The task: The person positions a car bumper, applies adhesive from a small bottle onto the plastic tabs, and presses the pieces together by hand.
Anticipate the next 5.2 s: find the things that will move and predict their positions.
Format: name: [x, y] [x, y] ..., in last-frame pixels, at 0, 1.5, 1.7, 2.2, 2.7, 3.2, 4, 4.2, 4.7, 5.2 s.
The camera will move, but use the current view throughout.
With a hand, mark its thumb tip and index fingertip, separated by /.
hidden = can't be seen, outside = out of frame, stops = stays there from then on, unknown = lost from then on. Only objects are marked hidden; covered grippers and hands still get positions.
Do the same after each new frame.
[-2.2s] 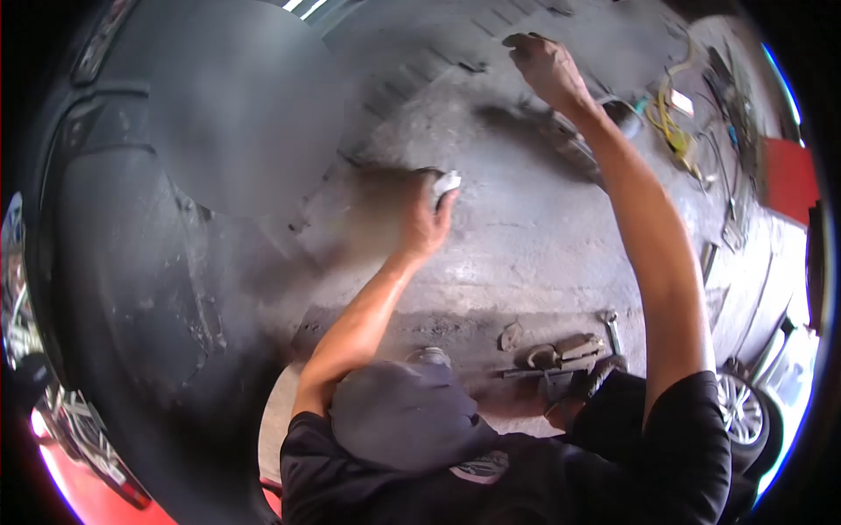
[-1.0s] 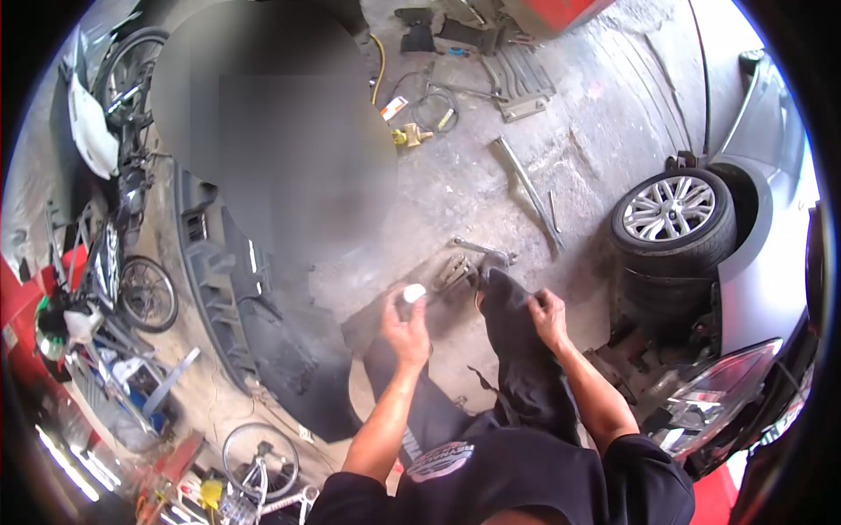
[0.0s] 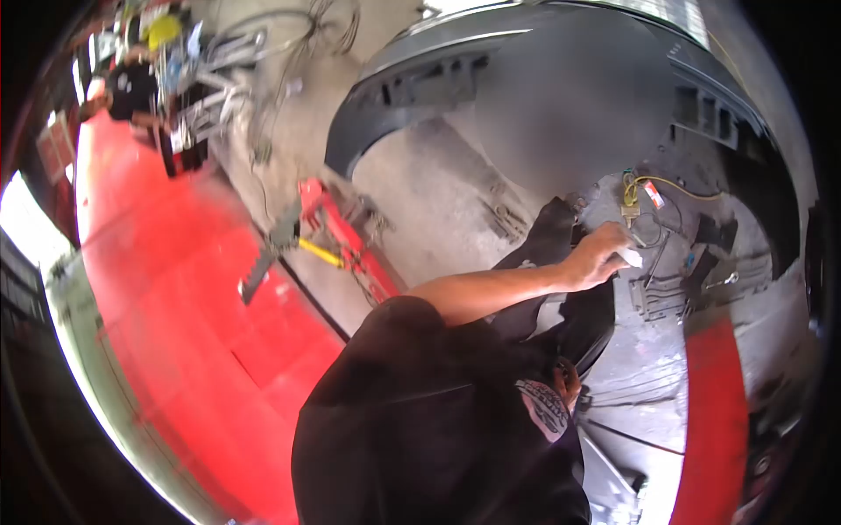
small white glue bottle: [631, 257] [586, 264] [583, 280] [562, 275] [513, 251] [498, 252] [501, 253] [523, 237] [601, 212] [616, 145]
dark gray car bumper: [565, 39] [565, 39] [565, 39] [565, 39] [565, 39] [529, 58] [602, 43] stops
left hand: [629, 270]/[633, 254] [587, 273]/[587, 260] [586, 289]/[581, 275] [566, 281]/[562, 270] [518, 256]/[512, 248] [504, 257]/[497, 247] [504, 261]/[499, 248] [527, 244]/[521, 233] [600, 221]/[600, 209] [616, 150]/[617, 141]

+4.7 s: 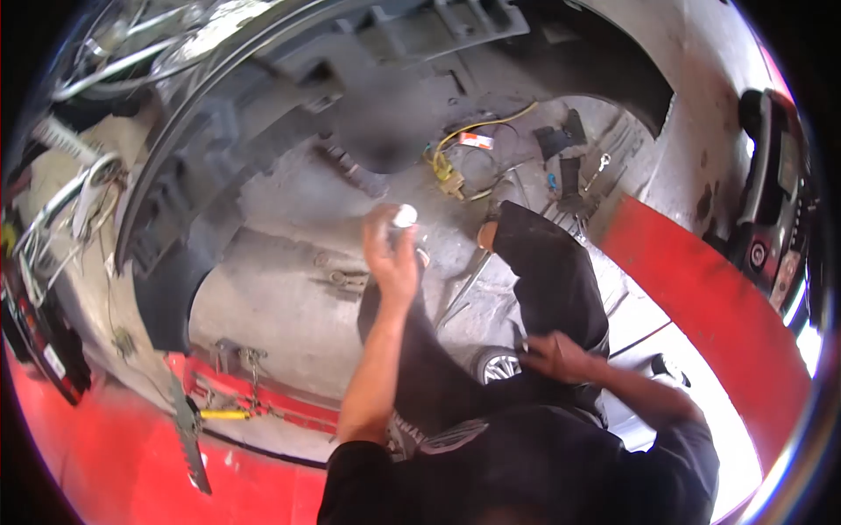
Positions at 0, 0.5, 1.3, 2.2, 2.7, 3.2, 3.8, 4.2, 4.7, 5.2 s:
small white glue bottle: [403, 217] [391, 130] [406, 113] [389, 103] [359, 92] [352, 94] [359, 94] [359, 94] [349, 103] [353, 103]
left hand: [411, 227]/[400, 215] [394, 135]/[388, 125] [408, 120]/[402, 108] [393, 107]/[385, 97] [364, 96]/[357, 88] [356, 98]/[350, 91] [363, 97]/[357, 90] [363, 97]/[356, 90] [353, 106]/[346, 98] [356, 107]/[348, 102]
right hand: [525, 362]/[523, 349] [537, 108]/[536, 106] [501, 92]/[521, 83] [526, 101]/[535, 87] [496, 88]/[508, 73] [481, 99]/[489, 84] [510, 87]/[503, 77] [508, 88]/[503, 81] [500, 90]/[510, 74] [498, 86]/[497, 78]

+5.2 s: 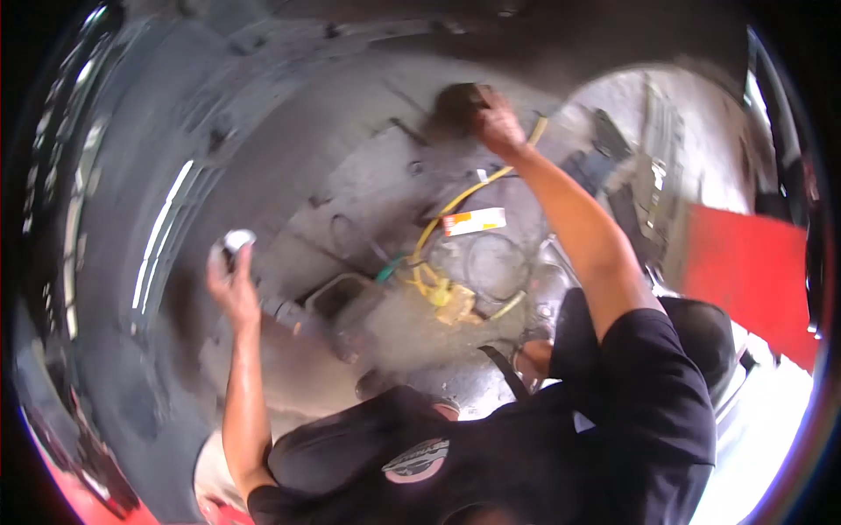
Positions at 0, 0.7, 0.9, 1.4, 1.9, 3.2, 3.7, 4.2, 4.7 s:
small white glue bottle: [238, 240] [310, 160] [339, 140] [405, 93] [417, 98] [352, 128] [353, 123] [317, 137] [278, 184]
left hand: [242, 245]/[233, 239] [312, 166]/[300, 148] [344, 149]/[329, 131] [416, 101]/[393, 86] [425, 107]/[412, 89] [361, 136]/[347, 125] [363, 132]/[348, 121] [326, 146]/[311, 135] [287, 190]/[272, 178]
right hand: [476, 115]/[469, 103] [683, 290]/[682, 293] [678, 285]/[678, 272] [668, 288]/[671, 270] [659, 295]/[657, 292] [659, 291]/[660, 290] [659, 288]/[661, 288] [660, 288]/[662, 288] [657, 229]/[657, 220]

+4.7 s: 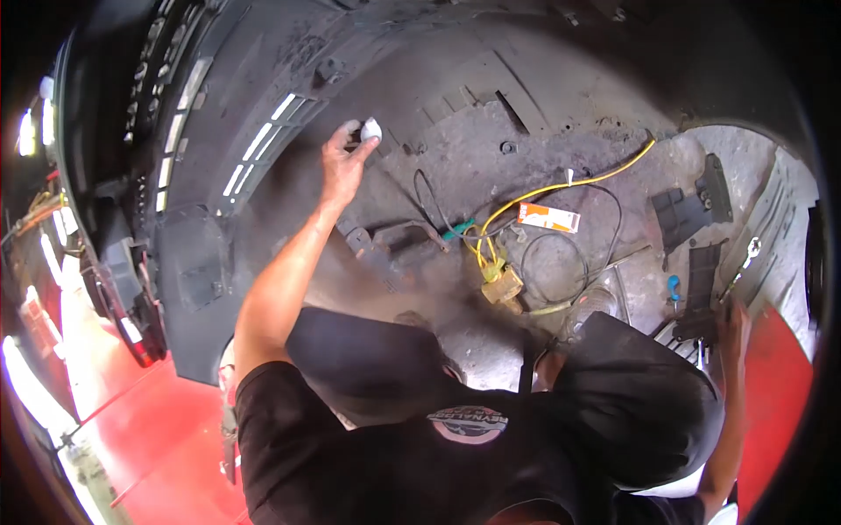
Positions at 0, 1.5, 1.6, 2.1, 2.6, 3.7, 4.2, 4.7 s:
small white glue bottle: [369, 131] [369, 170] stops
left hand: [376, 139]/[366, 125] [370, 179]/[364, 164] [369, 178]/[364, 163] [367, 179]/[361, 165] [364, 180]/[358, 164] [372, 175]/[364, 158] [374, 176]/[366, 159] [365, 177]/[359, 160]
right hand: [722, 311]/[727, 302] [435, 145]/[429, 136] [430, 147]/[424, 140] [429, 143]/[426, 142] [612, 137]/[615, 120] [597, 108]/[590, 95] [598, 102]/[598, 99] [443, 140]/[440, 132]

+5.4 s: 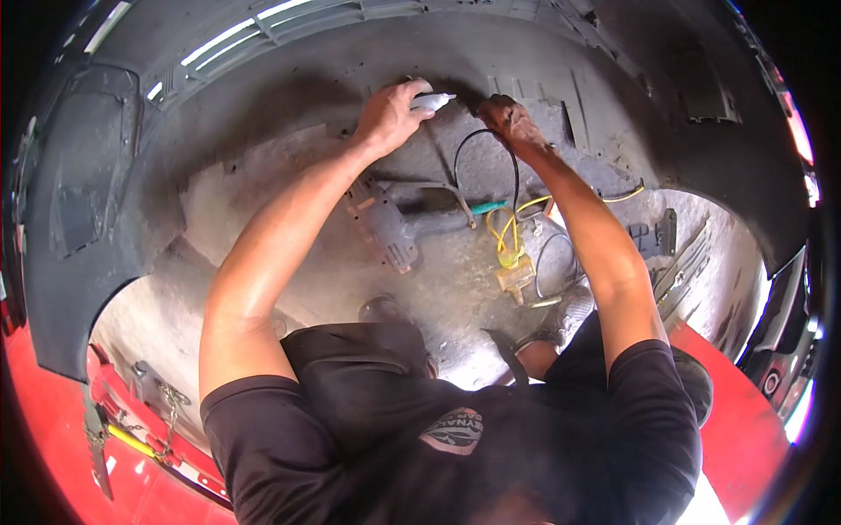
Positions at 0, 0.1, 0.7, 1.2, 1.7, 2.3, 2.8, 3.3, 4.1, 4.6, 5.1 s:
small white glue bottle: [432, 101] [431, 101] [439, 104] [461, 113] [464, 114] stops
left hand: [431, 113]/[427, 90] [431, 113]/[427, 91] [437, 116]/[433, 96] [451, 121]/[453, 107] [455, 122]/[456, 110] [460, 121]/[461, 109] stops
right hand: [485, 120]/[479, 109] [486, 120]/[479, 109] [488, 122]/[480, 109] [513, 166]/[507, 160] [502, 180]/[500, 171] stops

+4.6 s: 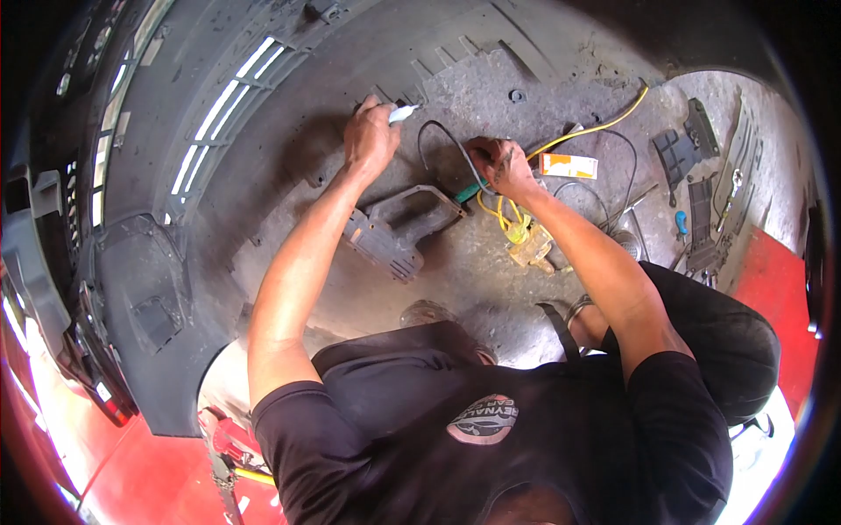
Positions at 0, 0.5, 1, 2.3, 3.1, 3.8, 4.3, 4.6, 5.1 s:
small white glue bottle: [402, 114] [401, 114] [373, 135] [334, 109] [339, 109] [394, 94] [380, 78] [371, 79] [372, 78]
small metal washer: [516, 96] [516, 96] [516, 96] [516, 96] [516, 96] [504, 84] [494, 74] [496, 78] [496, 61]
right hand: [473, 157]/[468, 147] [473, 157]/[469, 146] [478, 137]/[474, 135] [609, 136]/[598, 123] [526, 93]/[522, 93] [505, 68]/[503, 67] [503, 75]/[498, 74] [503, 80]/[500, 81] [503, 63]/[504, 65]

